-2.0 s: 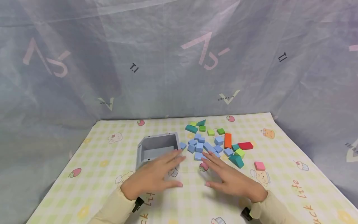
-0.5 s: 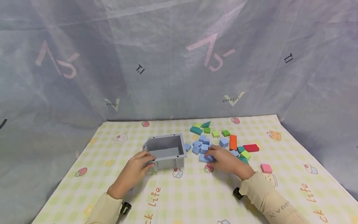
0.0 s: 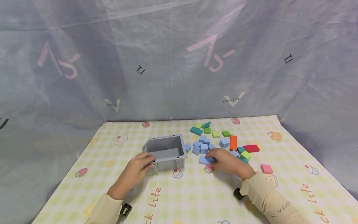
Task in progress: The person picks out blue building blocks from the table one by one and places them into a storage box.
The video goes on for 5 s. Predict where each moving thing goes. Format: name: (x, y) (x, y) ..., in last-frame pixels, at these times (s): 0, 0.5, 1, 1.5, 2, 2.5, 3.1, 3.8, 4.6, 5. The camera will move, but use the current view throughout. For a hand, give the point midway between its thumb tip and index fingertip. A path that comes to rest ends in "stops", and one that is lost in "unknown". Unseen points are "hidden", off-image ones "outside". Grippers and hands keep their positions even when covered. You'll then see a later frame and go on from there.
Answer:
light blue rectangular block: (206, 159) (207, 160) (204, 152) (177, 141) (162, 150) (164, 158) stops
right hand: (208, 162) (209, 162) (206, 155) (178, 142) (162, 151) (161, 155) (161, 151) (195, 139) (212, 151) (212, 151)

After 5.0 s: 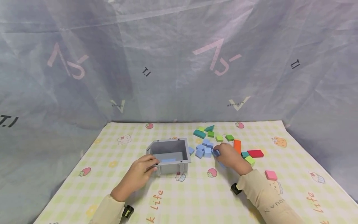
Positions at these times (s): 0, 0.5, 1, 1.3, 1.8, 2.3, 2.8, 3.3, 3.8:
long light blue block: (216, 152) (215, 153) (216, 152) (218, 150) (201, 139) (166, 150) (165, 159) (168, 158) (168, 158)
right hand: (215, 155) (214, 154) (215, 154) (218, 151) (200, 139) (166, 151) (164, 156) (164, 155) (168, 148)

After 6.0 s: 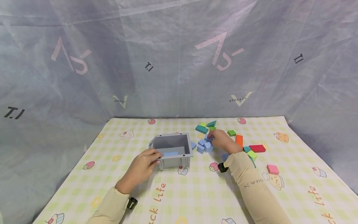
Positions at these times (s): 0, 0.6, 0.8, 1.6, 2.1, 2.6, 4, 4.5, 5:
small light blue block: (211, 138) (214, 134) (209, 126) (176, 142) (173, 152) stops
light blue cube: (208, 147) (208, 147) (208, 147) (208, 147) (208, 147) hidden (207, 146) (207, 144) (205, 130)
right hand: (212, 140) (214, 133) (209, 126) (175, 142) (174, 145) (185, 135) (207, 147) (208, 146) (205, 129)

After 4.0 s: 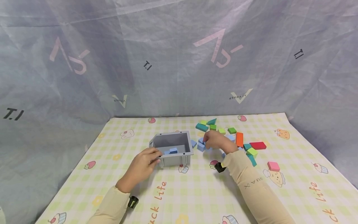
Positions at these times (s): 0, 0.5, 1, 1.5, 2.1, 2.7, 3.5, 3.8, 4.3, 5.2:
light blue cube: (208, 144) (207, 143) (205, 128) (186, 129) (176, 144) (168, 147) stops
right hand: (207, 145) (208, 144) (204, 127) (185, 129) (174, 144) (172, 147) (180, 136) (190, 128) (197, 131) (199, 146)

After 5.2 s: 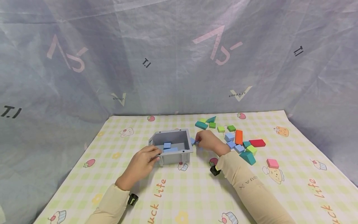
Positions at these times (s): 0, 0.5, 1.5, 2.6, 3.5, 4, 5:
small light blue block: (199, 142) (200, 141) (188, 129) (179, 142) (178, 146) hidden hidden
right hand: (198, 144) (200, 142) (188, 129) (176, 143) (175, 145) (175, 146) (191, 130)

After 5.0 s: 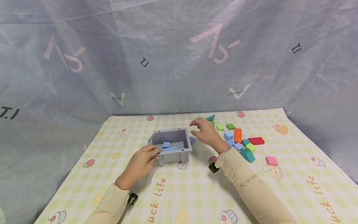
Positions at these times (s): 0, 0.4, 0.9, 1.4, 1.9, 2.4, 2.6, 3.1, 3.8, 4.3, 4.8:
small light blue block: hidden hidden (201, 138) (201, 138) (201, 138) (200, 129) (195, 126) (180, 133) (176, 146) stops
right hand: (190, 129) (197, 134) (199, 140) (199, 141) (200, 141) (196, 129) (191, 127) (176, 135) (171, 145) (172, 144) (174, 139)

